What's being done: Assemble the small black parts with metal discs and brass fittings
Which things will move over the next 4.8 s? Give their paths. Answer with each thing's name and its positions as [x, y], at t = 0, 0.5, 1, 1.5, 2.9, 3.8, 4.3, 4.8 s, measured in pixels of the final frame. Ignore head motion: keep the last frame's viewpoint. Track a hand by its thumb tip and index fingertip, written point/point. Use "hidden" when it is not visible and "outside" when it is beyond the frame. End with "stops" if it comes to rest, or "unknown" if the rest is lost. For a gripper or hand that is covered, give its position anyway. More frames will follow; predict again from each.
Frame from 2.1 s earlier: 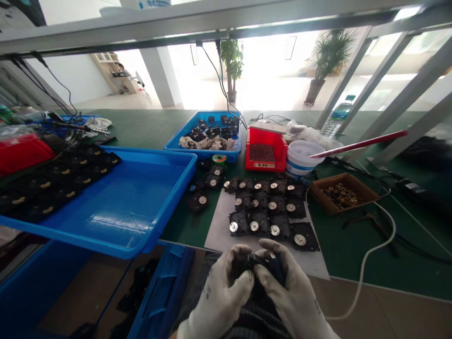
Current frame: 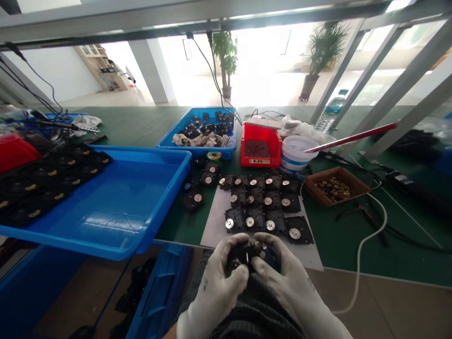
black plastic part with metal disc: [244, 257] [246, 261] [248, 267] [249, 270] [249, 273] stops
blue handheld device with white cable: [270, 257] [272, 267] [270, 274] [279, 271] [276, 280] [274, 280] stops
left hand: [245, 267]/[247, 239] [245, 261]/[253, 250] [248, 271]/[257, 260] [246, 290]/[258, 250] [256, 282]/[251, 252] [252, 281]/[250, 254] [251, 283]/[249, 255] [250, 284]/[249, 256]
right hand: [253, 256]/[252, 239] [255, 261]/[250, 249] [263, 269]/[253, 259] [264, 276]/[254, 252] [264, 262]/[271, 279] [262, 260]/[268, 279] stops

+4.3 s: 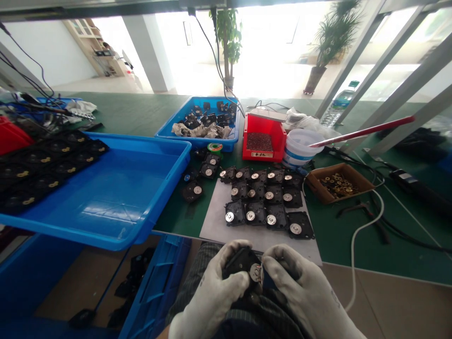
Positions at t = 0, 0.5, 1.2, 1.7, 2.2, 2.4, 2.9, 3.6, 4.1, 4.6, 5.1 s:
black plastic part with metal disc: [246, 266] [245, 267] [244, 268] [238, 262] [236, 260] [238, 261] [239, 264] stops
blue handheld device with white cable: [273, 274] [272, 274] [272, 277] [288, 272] [279, 269] [263, 270] stops
left hand: [251, 276]/[249, 248] [250, 277]/[248, 250] [247, 279]/[247, 251] [242, 269]/[240, 243] [239, 267]/[240, 242] [239, 268]/[242, 243] [242, 274]/[246, 245] [241, 273]/[244, 248] stops
right hand: [261, 254]/[267, 272] [260, 255]/[266, 272] [259, 258]/[264, 272] [274, 245]/[279, 266] [266, 241]/[263, 260] [266, 252]/[254, 250] [268, 251]/[258, 246] [263, 251]/[254, 245] [263, 252]/[254, 247] stops

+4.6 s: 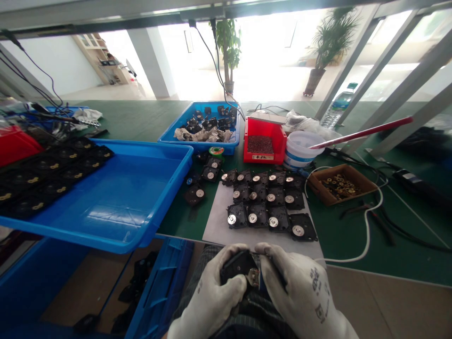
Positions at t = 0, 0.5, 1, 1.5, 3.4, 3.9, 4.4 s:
black plastic part with metal disc: [241, 268] [241, 268] [243, 271] [254, 265] hidden [239, 249] [242, 254]
blue handheld device with white cable: [267, 273] [267, 273] [273, 271] [282, 262] hidden [264, 246] [267, 253]
left hand: [243, 279]/[248, 252] [244, 280]/[248, 252] [251, 289]/[257, 252] [246, 261]/[251, 246] unknown
right hand: [266, 254]/[257, 251] [266, 256]/[257, 251] [260, 283]/[253, 257] [263, 255]/[266, 250] unknown

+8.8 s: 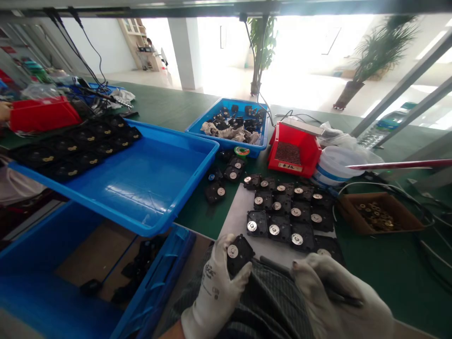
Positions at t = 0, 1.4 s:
dark-handled cutting pliers: [300, 277] [266, 250]
right hand: [294, 257]/[305, 297] [249, 228]/[247, 248]

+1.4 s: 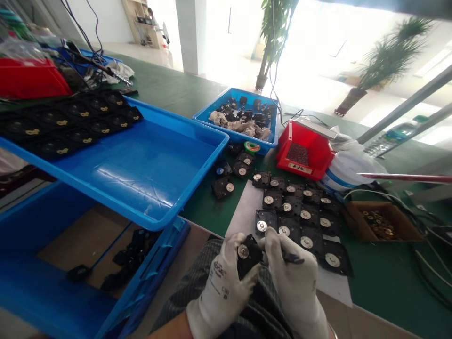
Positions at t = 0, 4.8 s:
black plastic part with metal disc: [249, 255] [239, 153]
dark-handled cutting pliers: [284, 254] [404, 279]
right hand: [267, 230]/[260, 250] outside

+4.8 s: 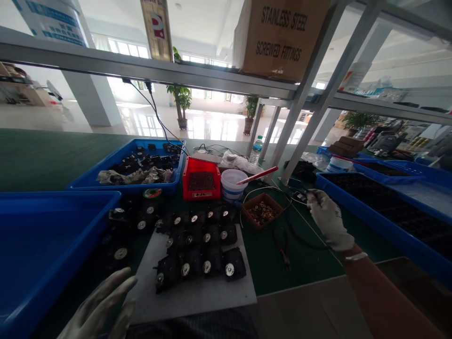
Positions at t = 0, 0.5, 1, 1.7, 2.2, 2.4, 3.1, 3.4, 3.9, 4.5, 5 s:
black plastic part with metal disc: [167, 273] [167, 273] [163, 281] [161, 338] [165, 333] [171, 317] [170, 332] [170, 333] outside outside [167, 338]
blue handheld device with white cable: [305, 198] [280, 227] [234, 283] [203, 307] [204, 312] [205, 301] [222, 301] [205, 311] [200, 329] [213, 296] [199, 330]

